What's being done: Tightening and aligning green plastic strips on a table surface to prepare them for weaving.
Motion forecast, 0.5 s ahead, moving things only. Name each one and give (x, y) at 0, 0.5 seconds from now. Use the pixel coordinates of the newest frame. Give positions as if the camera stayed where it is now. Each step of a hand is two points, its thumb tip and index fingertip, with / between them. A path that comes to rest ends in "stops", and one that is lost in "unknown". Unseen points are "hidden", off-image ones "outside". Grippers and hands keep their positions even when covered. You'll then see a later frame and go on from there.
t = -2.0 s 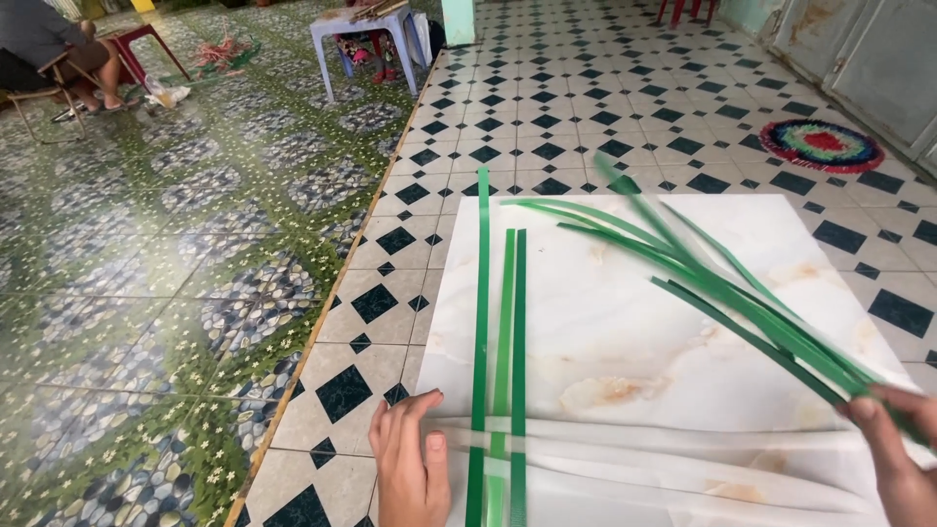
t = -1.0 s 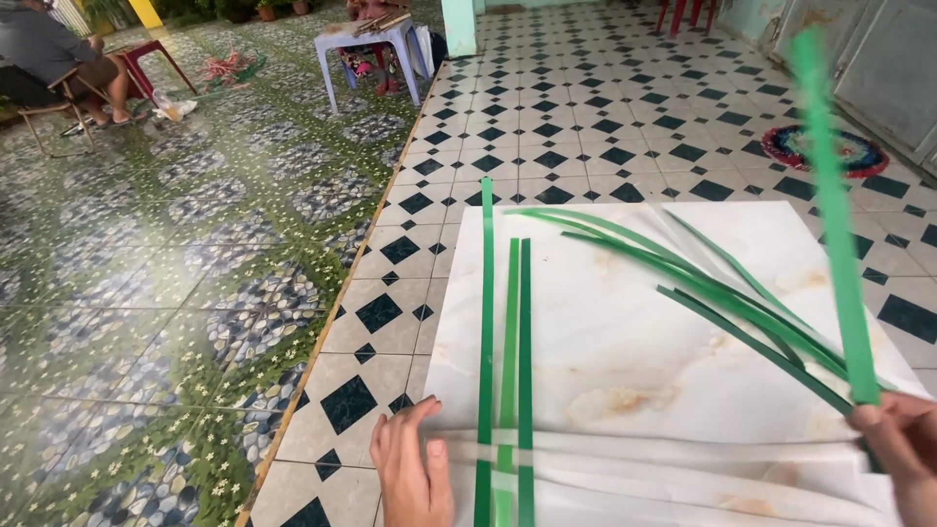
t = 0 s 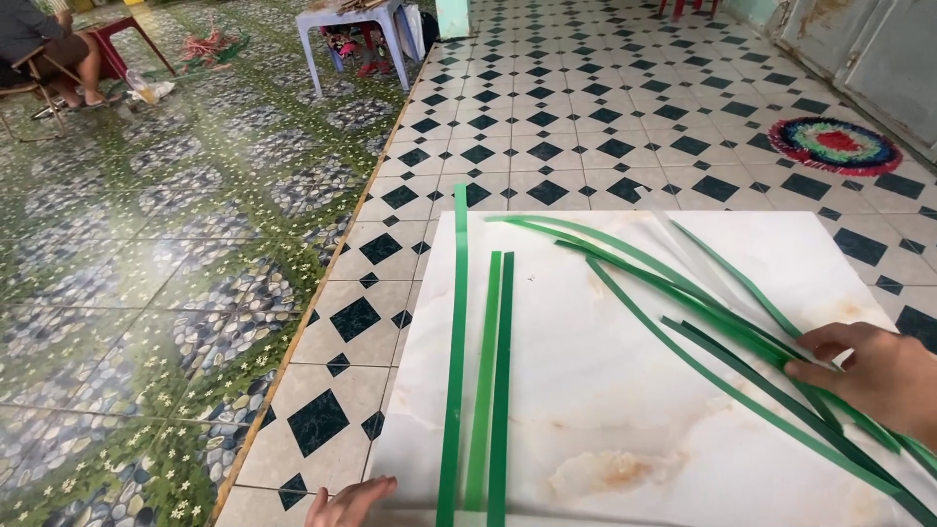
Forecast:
long dark green plastic strip: (747, 334) (770, 297)
right hand: (790, 364)/(805, 352) (842, 342)/(853, 350)

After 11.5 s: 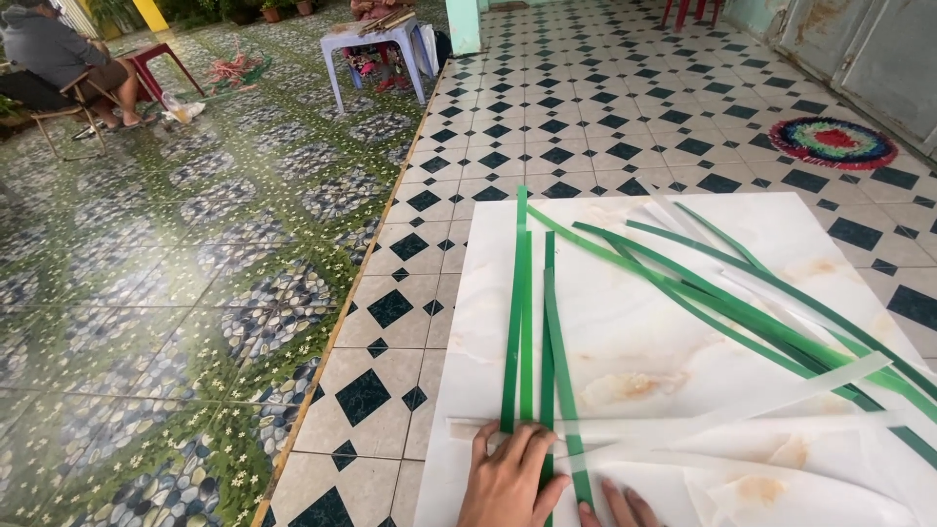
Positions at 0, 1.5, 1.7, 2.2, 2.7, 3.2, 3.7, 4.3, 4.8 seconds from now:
curved green plastic strip: (567, 403) (568, 391) (568, 389) (568, 382) (578, 366) (571, 365) (572, 359) (564, 354) (554, 359)
translucent white plastic strip: (674, 429) (676, 430) (683, 417) (670, 402) (683, 401) (677, 397) (674, 400) (672, 404) (658, 404)
translucent white plastic strip: (688, 427) (704, 469) (704, 470) (691, 434) (702, 425) (696, 422) (699, 423) (711, 440) (692, 429)
translucent white plastic strip: (703, 467) (719, 497) (725, 493) (711, 462) hidden hidden hidden (731, 470) (725, 468)
left hand: (568, 473)/(553, 437) (572, 473)/(553, 422) (574, 476)/(557, 424) (574, 477)/(557, 427) (575, 478)/(555, 430) (579, 479)/(556, 430) (575, 479)/(555, 431) (561, 469)/(553, 434) (540, 470)/(545, 439)
right hand: (579, 518)/(584, 496) (585, 515)/(583, 443) (590, 492)/(582, 432) (582, 509)/(573, 419) (592, 509)/(576, 367) (574, 494)/(568, 362) (592, 521)/(574, 378) (574, 502)/(560, 366) (559, 501)/(551, 381)

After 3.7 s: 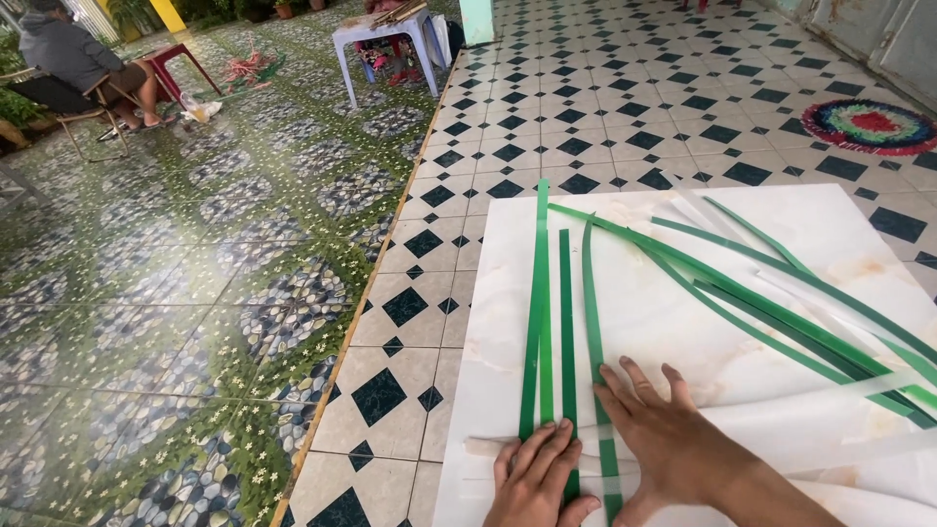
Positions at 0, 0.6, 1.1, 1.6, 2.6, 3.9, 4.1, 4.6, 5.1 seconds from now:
long green plastic strip: (531, 356) (531, 361) (515, 358) (514, 364) (471, 396) (527, 377) (510, 374) (509, 383) (513, 376)
dark green plastic strip: (568, 378) (568, 379) (558, 382) (559, 384) (571, 398) stops
curved green plastic strip: (597, 369) (589, 364) (578, 369) (574, 370) (577, 383) (596, 385) stops
translucent white plastic strip: (710, 416) (708, 420) (692, 418) (691, 421) (692, 417) (717, 443) (711, 445) (709, 452) (716, 467)
translucent white plastic strip: (739, 442) (753, 461) (730, 447) (729, 449) (716, 465) (757, 503) (751, 519) (741, 516) (749, 521)
translucent white plastic strip: hidden (776, 495) (768, 492) (768, 490) (789, 498) outside outside outside outside
left hand: (602, 499)/(579, 445) (586, 487)/(578, 448) (564, 487)/(568, 453) (569, 489)/(569, 455) (472, 484)/(476, 429) (533, 520)/(526, 444) (537, 523)/(519, 449) (537, 522)/(517, 457) (532, 520)/(516, 457)
right hand: outside/(599, 388) (601, 523)/(584, 375) (585, 520)/(574, 391) (583, 523)/(570, 383) (635, 501)/(641, 453) (613, 506)/(658, 504) (609, 510)/(662, 508) (605, 522)/(621, 439) (610, 519)/(616, 469)

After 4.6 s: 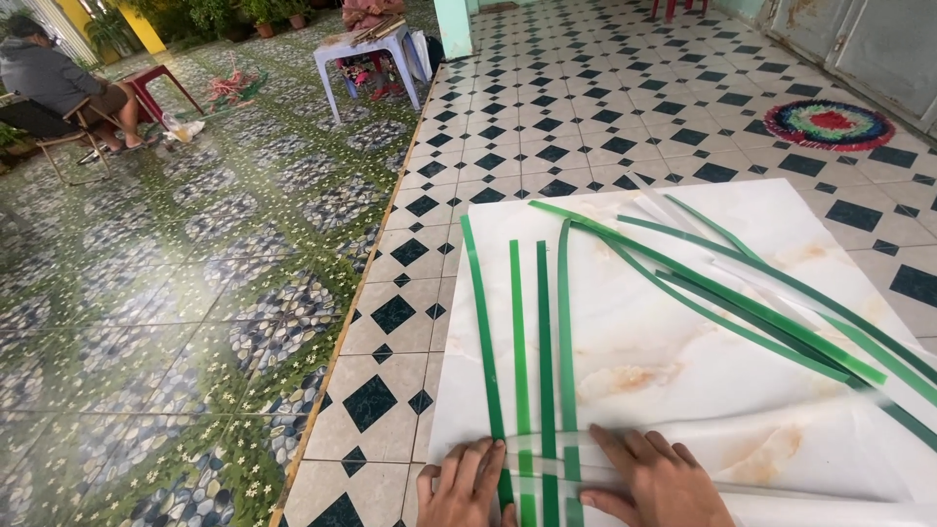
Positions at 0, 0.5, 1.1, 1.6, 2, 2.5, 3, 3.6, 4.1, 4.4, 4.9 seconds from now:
long green plastic strip: (489, 373) (490, 365) (492, 367) (495, 368) (498, 362) (500, 356) (498, 356) (488, 356) (493, 355) stops
dark green plastic strip: (548, 386) (548, 386) (548, 386) (546, 383) (544, 379) stops
curved green plastic strip: (567, 376) (567, 374) (567, 374) (568, 373) (565, 370) (563, 365) (563, 362) (552, 363) (562, 362) stops
translucent white plastic strip: (674, 426) (677, 437) (674, 449) (676, 445) (674, 433) (672, 421) (668, 416) (665, 420) (668, 422) (665, 429) (665, 446)
translucent white plastic strip: (703, 482) (706, 483) (689, 478) (691, 477) (692, 458) (686, 447) (680, 441) (670, 445) (676, 459) (673, 463) (670, 475)
translucent white plastic strip: (725, 506) (720, 508) (711, 505) (713, 508) (703, 486) (701, 475) (694, 472) (685, 480) (684, 492) (680, 495) (678, 507)
left hand: (518, 501)/(498, 442) (512, 496)/(496, 440) (512, 494)/(497, 437) (513, 495)/(496, 434) (502, 495)/(499, 425) (496, 478)/(500, 414) (497, 474)/(500, 412) (481, 472)/(489, 413) (485, 471)/(498, 414) (483, 473)/(498, 414) (504, 468)/(502, 430)
right hand: (583, 499)/(596, 422) (585, 494)/(589, 447) (597, 498)/(595, 492) (604, 493)/(587, 473) (589, 486)/(572, 452) (564, 510)/(566, 435) (564, 495)/(564, 427) (547, 497)/(549, 431) (547, 490)/(555, 436) (546, 495)/(553, 422) (537, 503)/(538, 435)

